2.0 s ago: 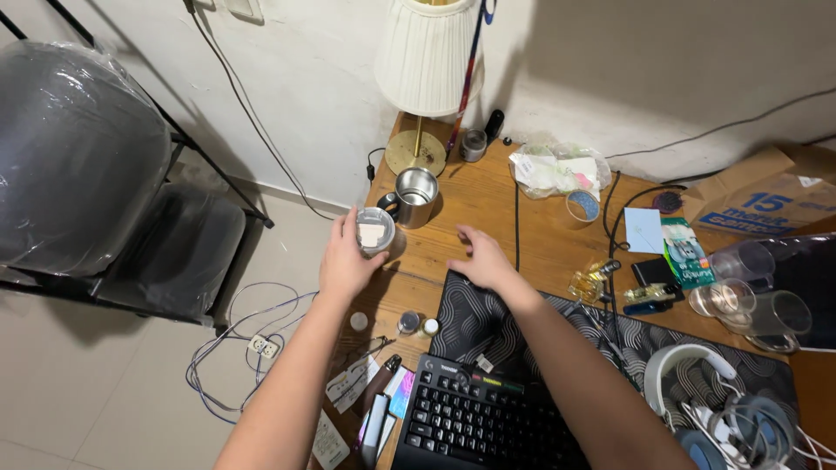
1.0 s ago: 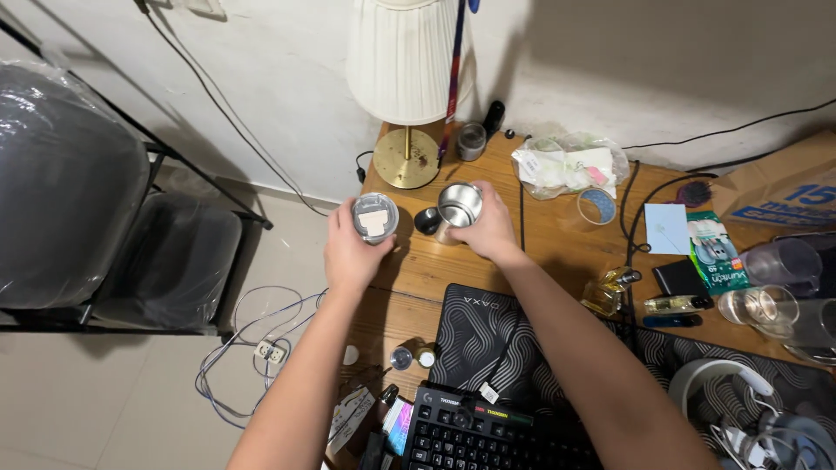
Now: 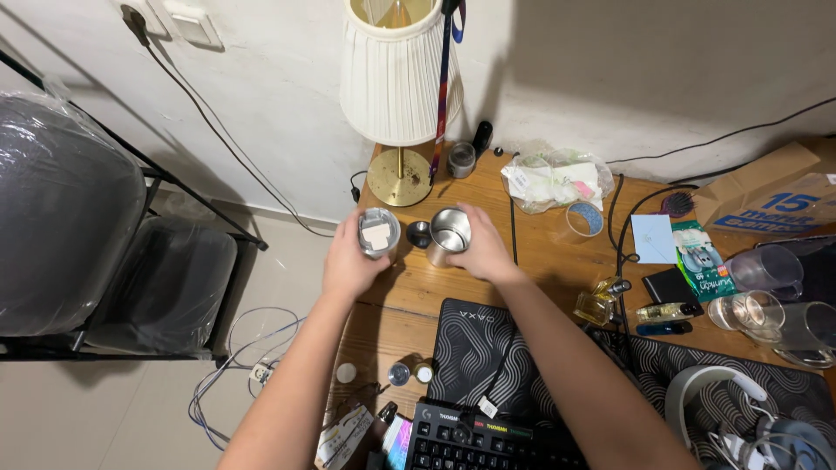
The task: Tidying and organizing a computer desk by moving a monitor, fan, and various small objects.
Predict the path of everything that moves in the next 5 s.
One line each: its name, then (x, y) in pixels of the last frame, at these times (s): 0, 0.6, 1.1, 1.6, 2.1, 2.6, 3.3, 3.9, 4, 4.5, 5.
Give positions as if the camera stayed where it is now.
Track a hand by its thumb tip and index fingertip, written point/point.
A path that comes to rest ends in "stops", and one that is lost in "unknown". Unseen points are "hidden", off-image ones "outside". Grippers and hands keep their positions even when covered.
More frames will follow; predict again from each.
lidded tumbler with white label: (378, 234) (389, 229) (390, 224) (416, 225) stops
stainless steel mug with black handle: (449, 235) (442, 223) (433, 215) (464, 208) stops
small clear glass mug: (745, 313) (745, 313) (745, 313) (745, 313) (745, 313) (800, 286) (747, 288) outside outside (722, 227) (466, 297)
large clear glass mug: (806, 333) (806, 333) (806, 333) (806, 333) (806, 333) (806, 333) (830, 304) outside outside outside (568, 296)
left hand: (386, 256)/(362, 210) (399, 252)/(375, 208) (406, 248)/(371, 200) (561, 238)/(571, 194) (827, 312)/outside (824, 308)/(830, 266) (774, 314)/(776, 270) outside outside (755, 258)/(742, 200) (491, 323)/(455, 285)
right hand: (449, 260)/(462, 204) (435, 254)/(457, 198) (430, 248)/(462, 187) (579, 250)/(608, 218) (821, 312)/outside outside (810, 323)/(799, 327) outside outside outside/(824, 282) (583, 302)/(578, 308)

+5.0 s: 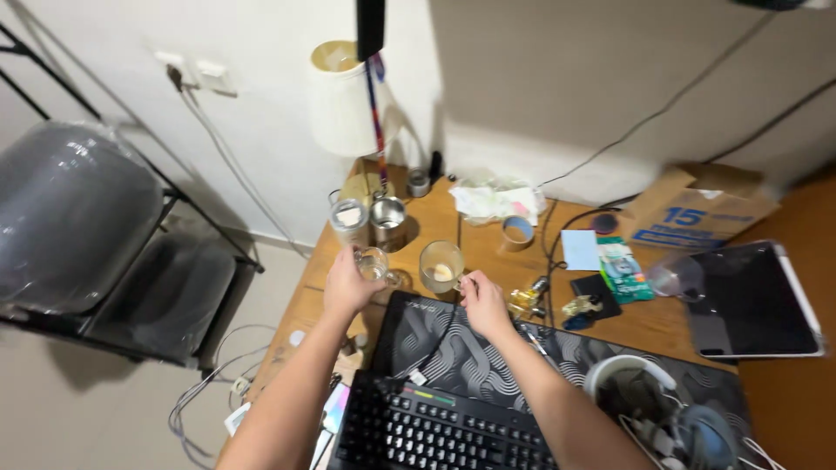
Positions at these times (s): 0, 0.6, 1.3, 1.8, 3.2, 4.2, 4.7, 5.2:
small clear glass mug: (372, 266) (318, 286) (333, 279) (333, 259) (333, 259) (333, 259) (333, 259) (325, 268)
large clear glass mug: (441, 266) (354, 277) (362, 272) (370, 258) stops
translucent purple plastic cup: (677, 278) (677, 278) (677, 278) (677, 278) (687, 240) (504, 243) (401, 260) (394, 256)
left hand: (383, 283)/(359, 252) (314, 303)/(306, 267) (331, 300)/(325, 242) (407, 254)/(410, 216) (512, 248)/(503, 221) (409, 238)/(406, 235) (303, 284)/(291, 273) (331, 279)/(314, 259)
right hand: (464, 279)/(464, 287) (377, 290)/(378, 301) (384, 294)/(393, 293) (473, 278)/(481, 266) (682, 260)/(682, 268) (514, 260)/(512, 267) (414, 278)/(417, 284) (401, 280)/(405, 288)

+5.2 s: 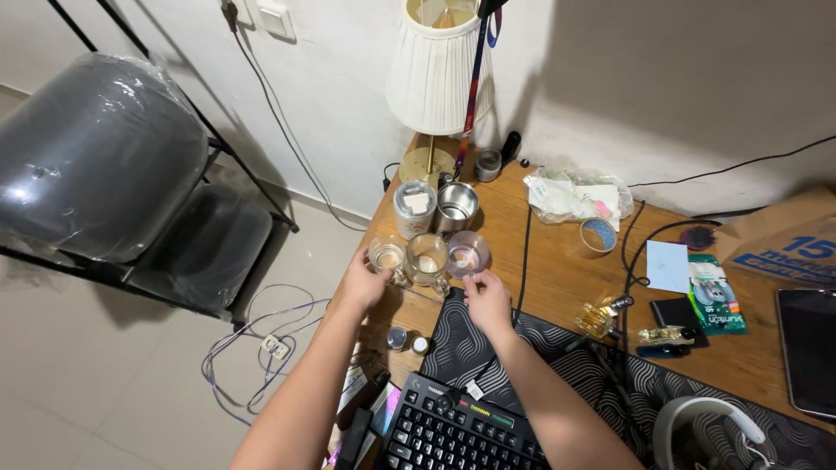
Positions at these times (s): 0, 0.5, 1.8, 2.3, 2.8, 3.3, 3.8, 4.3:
lidded tumbler with white label: (415, 208) (415, 208) (439, 209) (442, 210) (441, 207) (440, 199) stops
stainless steel mug with black handle: (456, 208) (456, 208) (480, 217) (481, 215) (479, 209) (483, 200) stops
small clear glass mug: (387, 258) (387, 255) (424, 254) stops
translucent purple plastic cup: (466, 255) (462, 252) (497, 257) stops
left hand: (391, 271)/(370, 246) (386, 256)/(371, 240) (446, 225)/(428, 183) (451, 225)/(432, 185) (449, 224)/(433, 186) (451, 228)/(426, 168) (571, 245)/(572, 207) (635, 311)/(631, 283)
right hand: (466, 278)/(468, 286) (459, 277)/(466, 282) (471, 228)/(498, 201) (471, 226)/(501, 200) (467, 219)/(501, 204) (533, 231)/(550, 224) (679, 308)/(683, 304) (733, 363)/(733, 360)

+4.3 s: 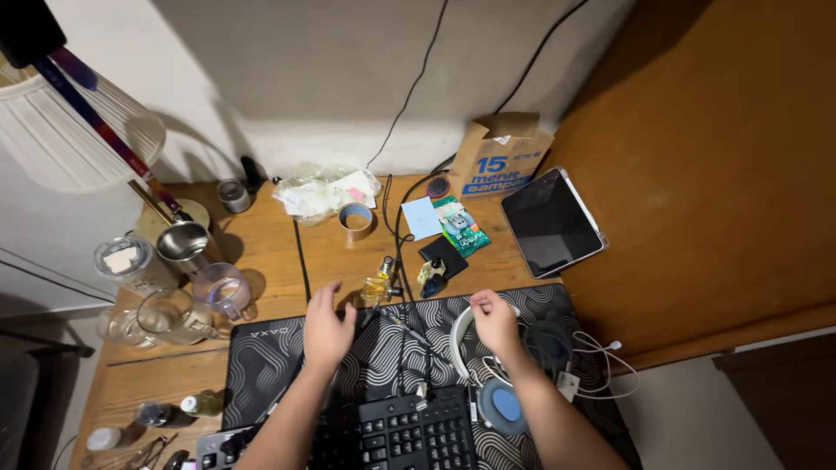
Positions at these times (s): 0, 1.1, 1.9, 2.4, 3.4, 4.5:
thin grey cable with white tag: (408, 337) (408, 337) (412, 368) (433, 394) (397, 388) (385, 370)
thick black cable with white tag: (306, 274) (306, 274) (306, 274) (306, 274) (321, 325) (357, 307)
left hand: (350, 304)/(337, 280) (380, 360)/(375, 344) (359, 395)/(357, 394) (316, 444)/(317, 433) outside (356, 401)/(355, 396)
right hand: (474, 304)/(474, 300) (486, 326)/(486, 315) (447, 429)/(434, 422) (430, 426)/(417, 412) (376, 413)/(383, 405) (365, 393)/(383, 385)

